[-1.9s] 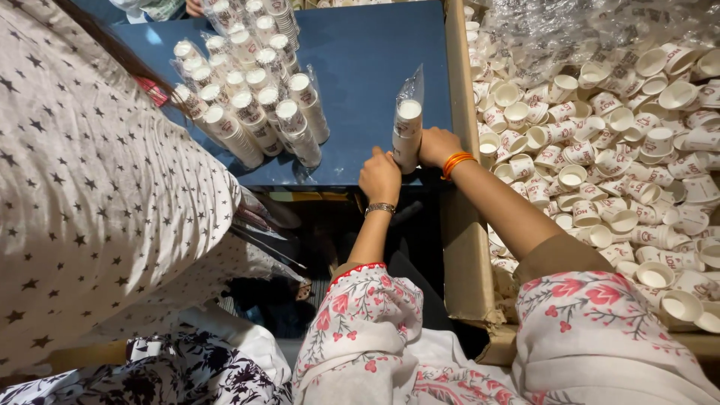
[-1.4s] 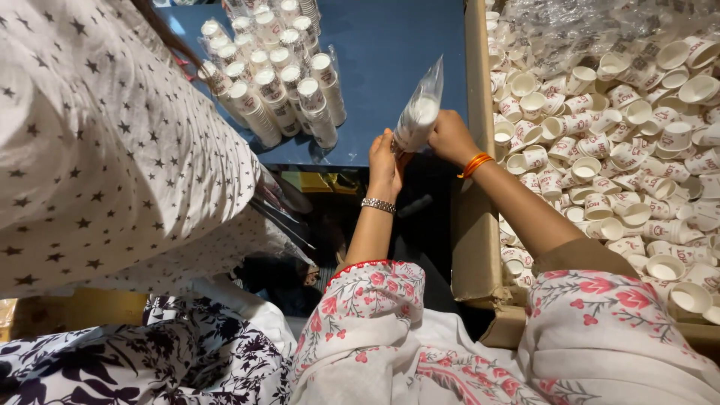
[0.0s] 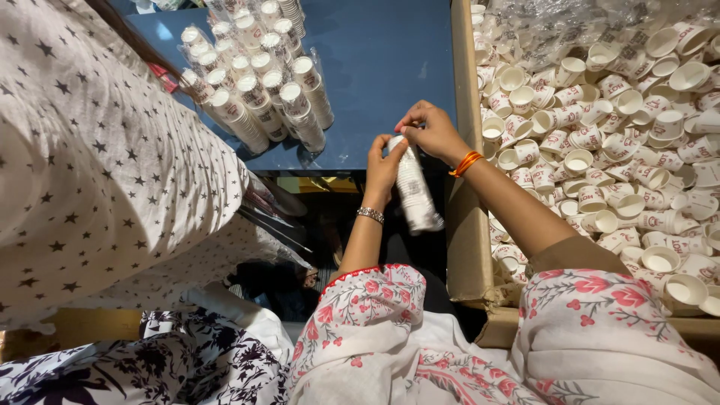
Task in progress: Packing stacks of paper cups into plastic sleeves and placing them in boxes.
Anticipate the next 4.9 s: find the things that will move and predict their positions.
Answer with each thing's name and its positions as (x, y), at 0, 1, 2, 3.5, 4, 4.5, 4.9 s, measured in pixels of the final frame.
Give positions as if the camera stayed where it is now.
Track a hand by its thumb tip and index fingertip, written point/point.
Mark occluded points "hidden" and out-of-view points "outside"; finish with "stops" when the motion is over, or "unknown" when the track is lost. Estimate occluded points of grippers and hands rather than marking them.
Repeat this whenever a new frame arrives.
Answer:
stack of paper cups: (413, 186) (339, 143) (334, 98) stops
clear plastic sleeve: (414, 189) (339, 141) (334, 98) stops
stack of paper cups: hidden hidden hidden hidden (563, 164) (552, 150) (549, 153)
left hand: (409, 142)/(404, 140) (361, 150)/(329, 145) (400, 150)/(375, 133) (569, 175)/(568, 163) (561, 175)/(560, 148) (557, 167)/(544, 138) (553, 171)/(540, 143)
right hand: (403, 130)/(400, 128) (396, 129)/(392, 137) (426, 142)/(421, 138) (572, 183)/(567, 164) (559, 180)/(564, 173) (582, 175)/(572, 153) (539, 205)/(542, 179)

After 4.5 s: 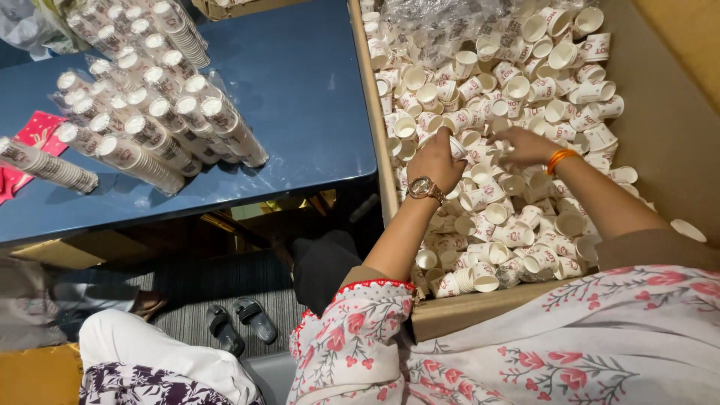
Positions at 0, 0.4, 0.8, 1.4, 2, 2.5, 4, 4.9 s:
stack of paper cups: (456, 147) (455, 150) (452, 148) (469, 141) (473, 133) (467, 134) (476, 142) (466, 133)
white printed paper cup: hidden hidden (474, 112) (477, 130) hidden hidden hidden hidden
left hand: (464, 162)/(446, 137) (462, 166)/(445, 142) (456, 164)/(440, 138) (484, 163)/(461, 115) (490, 149)/(463, 112) (484, 145)/(465, 110) (489, 155)/(466, 111) (479, 141)/(459, 108)
right hand: (499, 162)/(487, 143) (472, 196)/(470, 171) (484, 134)/(486, 130) (481, 132)/(482, 133) (490, 194)/(496, 157) (463, 219)/(438, 195) (489, 130)/(477, 115) (505, 129)/(481, 92)

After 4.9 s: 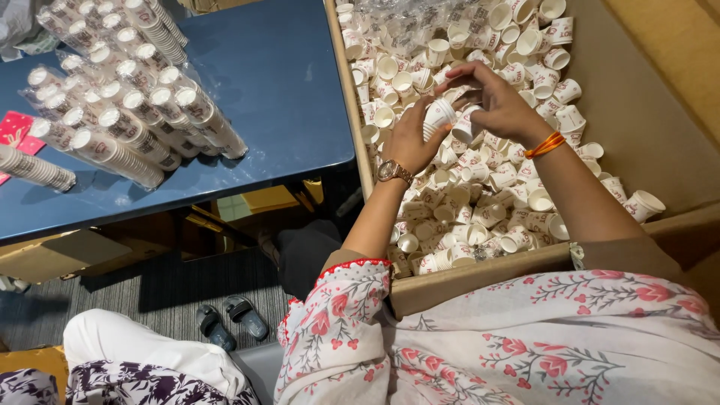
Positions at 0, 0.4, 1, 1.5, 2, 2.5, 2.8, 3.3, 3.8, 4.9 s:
left hand: (449, 127)/(429, 94) (461, 136)/(442, 99) (454, 122)/(424, 90) (450, 126)/(424, 84) (452, 133)/(438, 82) (449, 127)/(426, 79) (444, 123)/(425, 86) (441, 123)/(421, 84) (440, 125)/(420, 85) (441, 134)/(419, 82)
right hand: (473, 114)/(449, 76) (448, 113)/(439, 86) (449, 173)/(441, 150) (451, 110)/(452, 110) (451, 120)/(453, 127) (451, 106)/(447, 107) (444, 111)/(444, 106) (420, 251)/(396, 223) (405, 225)/(386, 202) (433, 104)/(422, 91)

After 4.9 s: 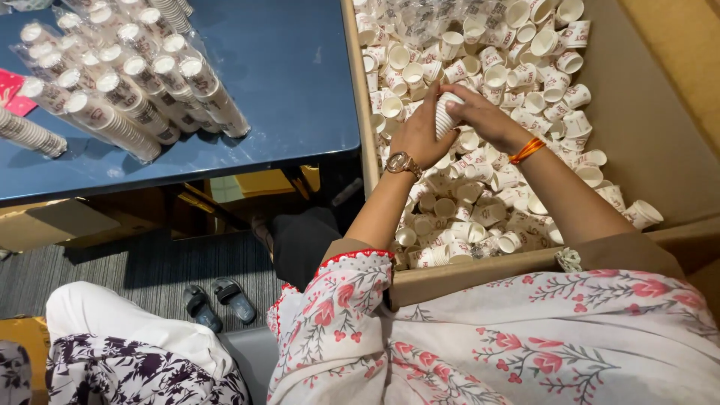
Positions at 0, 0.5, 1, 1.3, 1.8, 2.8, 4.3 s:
stack of paper cups: (447, 115) (451, 115) (449, 112) (450, 114) (453, 117) (466, 117) (468, 117)
left hand: (454, 136)/(436, 81) (457, 131)/(445, 86) (456, 130)/(445, 85) (457, 132)/(445, 87) (458, 136)/(446, 89) (470, 135)/(460, 77) (464, 141)/(460, 90)
right hand: (448, 104)/(438, 90) (444, 198)/(421, 173) (461, 229)/(428, 210) (465, 235)/(437, 222) (461, 233)/(444, 223) (479, 112)/(476, 121) (473, 71)/(453, 87)

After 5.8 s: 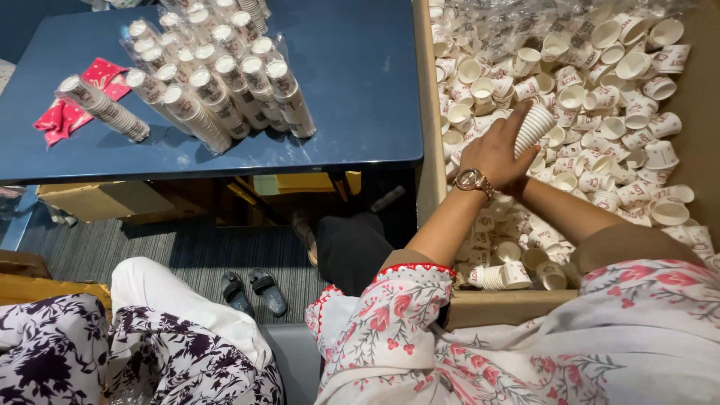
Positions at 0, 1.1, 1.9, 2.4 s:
stack of paper cups: (531, 130) (486, 100) (333, 107) (336, 117)
left hand: (535, 151)/(526, 98) (495, 121)/(465, 82) (332, 132)/(344, 119) (413, 91)/(413, 82)
right hand: (495, 147)/(470, 142) (578, 100)/(575, 93) (533, 139)/(526, 134) (519, 146)/(509, 138)

